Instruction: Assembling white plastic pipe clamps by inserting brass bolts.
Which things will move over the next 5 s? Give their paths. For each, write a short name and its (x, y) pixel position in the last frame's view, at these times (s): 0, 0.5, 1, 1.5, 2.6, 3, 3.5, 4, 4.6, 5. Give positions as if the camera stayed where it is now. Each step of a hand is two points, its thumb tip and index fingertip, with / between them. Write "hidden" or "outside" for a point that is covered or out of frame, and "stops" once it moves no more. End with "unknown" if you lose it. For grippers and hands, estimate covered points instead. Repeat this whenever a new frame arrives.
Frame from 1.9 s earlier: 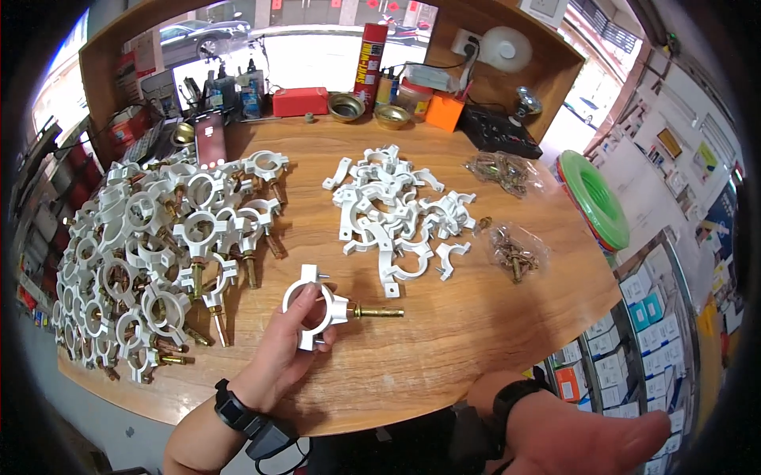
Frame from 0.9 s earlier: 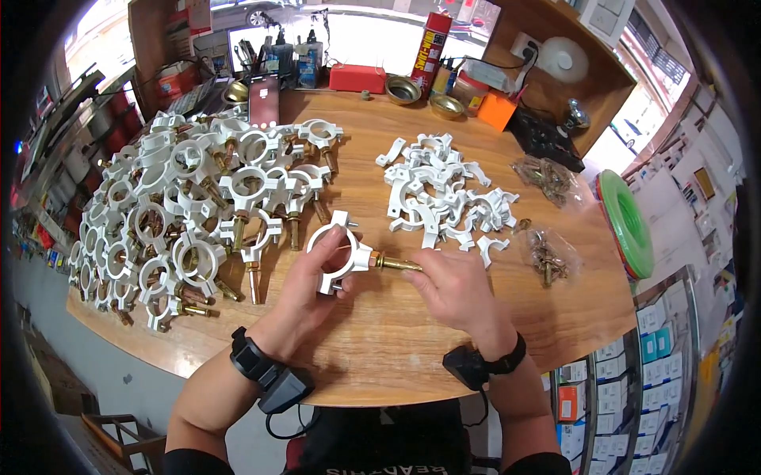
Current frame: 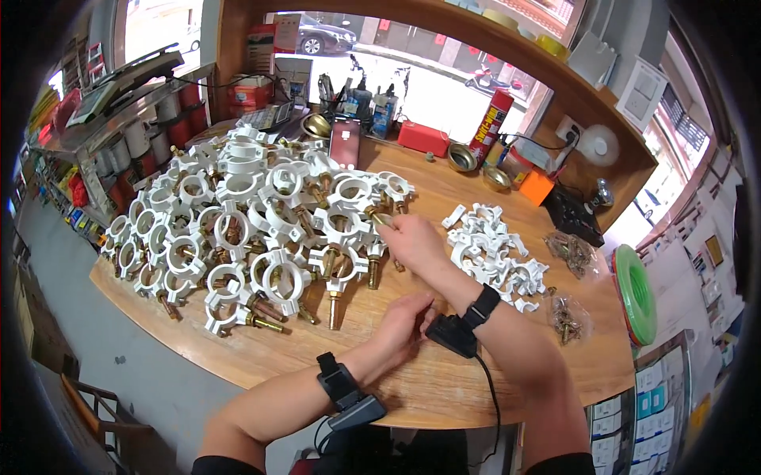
left hand: (429, 292)/(435, 306) (436, 299)/(437, 314) (462, 326)/(460, 337) (463, 379)/(464, 386) (442, 364)/(450, 366) (433, 367)/(442, 367) (434, 372)/(442, 371) (437, 377)/(442, 382) (444, 377)/(452, 381) (456, 377)/(465, 375)
right hand: (378, 227)/(387, 243) (485, 250)/(496, 264) (544, 319)/(540, 345) (493, 383)/(486, 391) (483, 387)/(478, 390) (475, 398)/(464, 395) (478, 400)/(466, 395) (482, 396)/(473, 395) (485, 396)/(479, 394) (484, 399)/(480, 396)

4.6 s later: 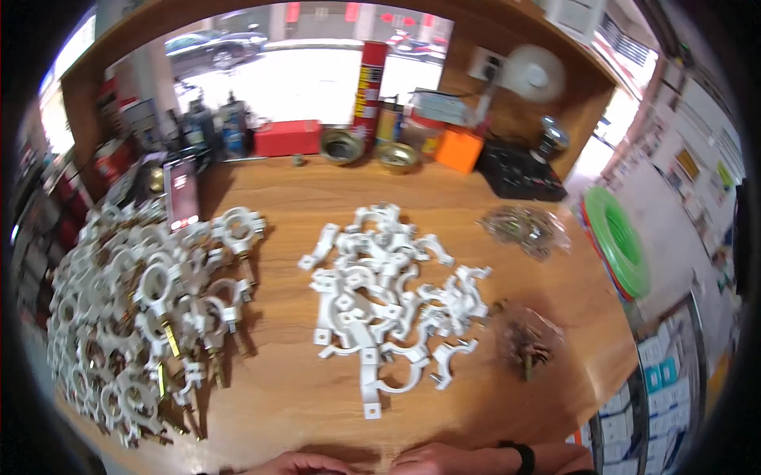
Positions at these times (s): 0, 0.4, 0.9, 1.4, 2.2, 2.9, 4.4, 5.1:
left hand: outside outside/(370, 469) outside/(369, 471) outside/(369, 470) outside/(370, 462) outside/(366, 457) unknown

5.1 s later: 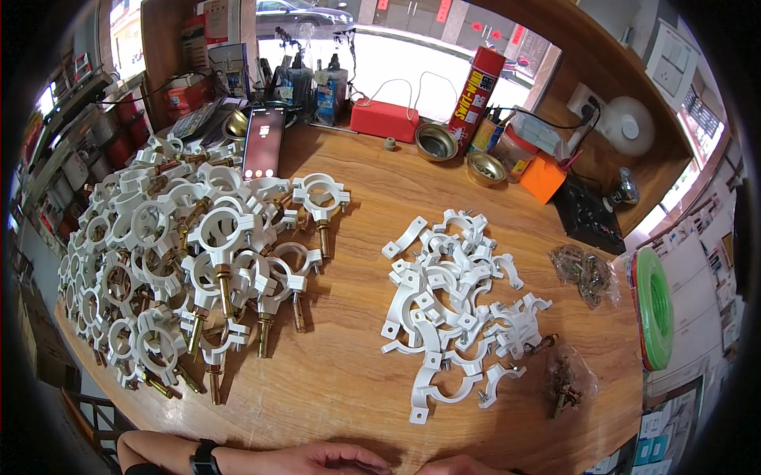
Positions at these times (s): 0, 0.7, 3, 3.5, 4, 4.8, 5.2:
left hand: outside/(387, 467) outside/(388, 470) outside outside outside outside/(379, 467) (284, 470)/(295, 354)

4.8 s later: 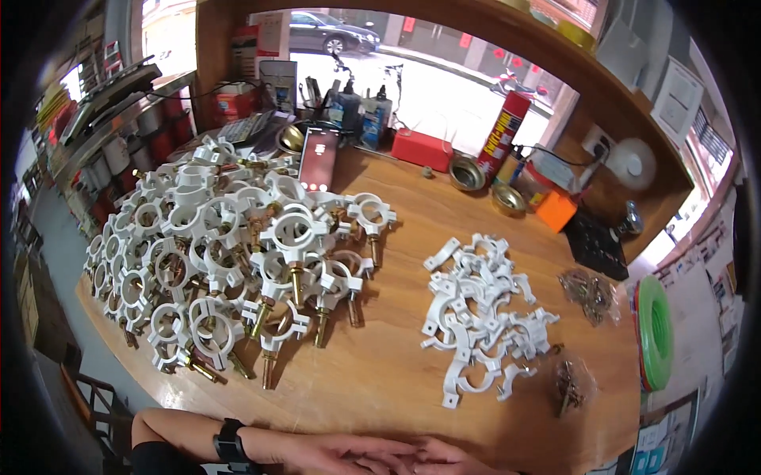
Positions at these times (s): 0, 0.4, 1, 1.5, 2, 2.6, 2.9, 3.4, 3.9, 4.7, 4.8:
left hand: outside/(415, 445) (354, 434)/(363, 337) (315, 224)/(326, 204) (345, 196)/(356, 188) (503, 417)/(513, 406) (409, 467)/(415, 472) (385, 453)/(395, 450) (388, 462)/(402, 456) (393, 467)/(406, 456) (394, 465)/(411, 456) (395, 463)/(412, 454)
right hand: (414, 470)/(399, 449) (433, 471)/(423, 447) (451, 454)/(437, 435) (450, 455)/(437, 438) (470, 460)/(445, 445) (448, 436)/(427, 439) (434, 441)/(414, 438) (438, 452)/(429, 459) (440, 454)/(431, 458) (459, 459)/(449, 465) (492, 464)/(478, 471)

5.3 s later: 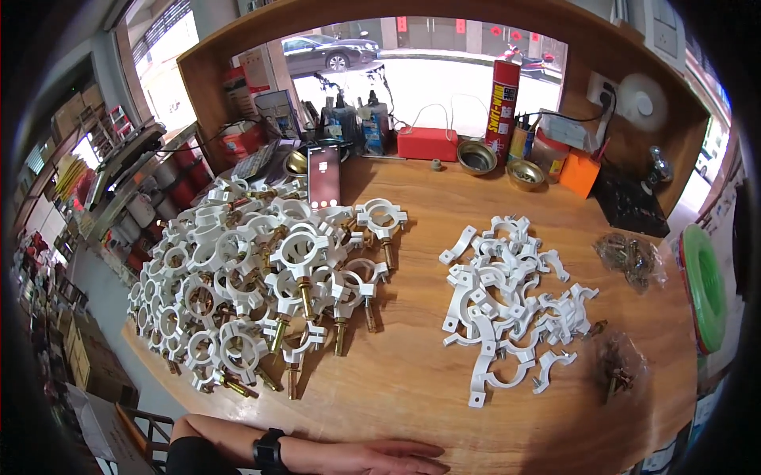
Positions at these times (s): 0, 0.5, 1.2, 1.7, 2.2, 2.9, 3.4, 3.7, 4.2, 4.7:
left hand: (419, 465)/(442, 453) (423, 463)/(445, 452) (421, 465)/(443, 453) (420, 470)/(442, 456) (410, 470)/(435, 456) (398, 461)/(425, 447) (397, 461)/(425, 447) (396, 461)/(424, 446) (402, 466)/(433, 446) (408, 466)/(439, 450)
right hand: (503, 462)/(493, 468) (500, 465)/(494, 469) outside (464, 467)/(460, 469) (453, 455)/(434, 443) (433, 454)/(408, 438) (432, 457)/(403, 450) (444, 452)/(415, 443) (455, 456)/(427, 450) (451, 453)/(431, 448)

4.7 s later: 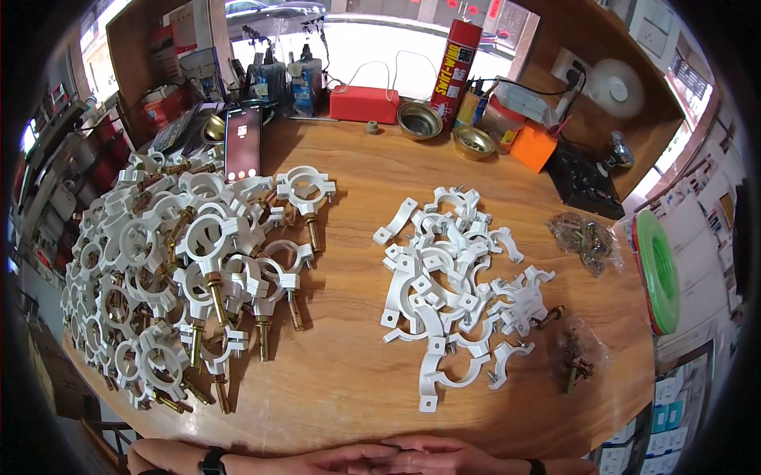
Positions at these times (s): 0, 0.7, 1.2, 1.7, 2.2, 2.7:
right hand: (409, 458)/(385, 452) (408, 460)/(386, 456) (408, 461)/(381, 457) (413, 450)/(386, 465) (412, 455)/(390, 467) (413, 466)/outside

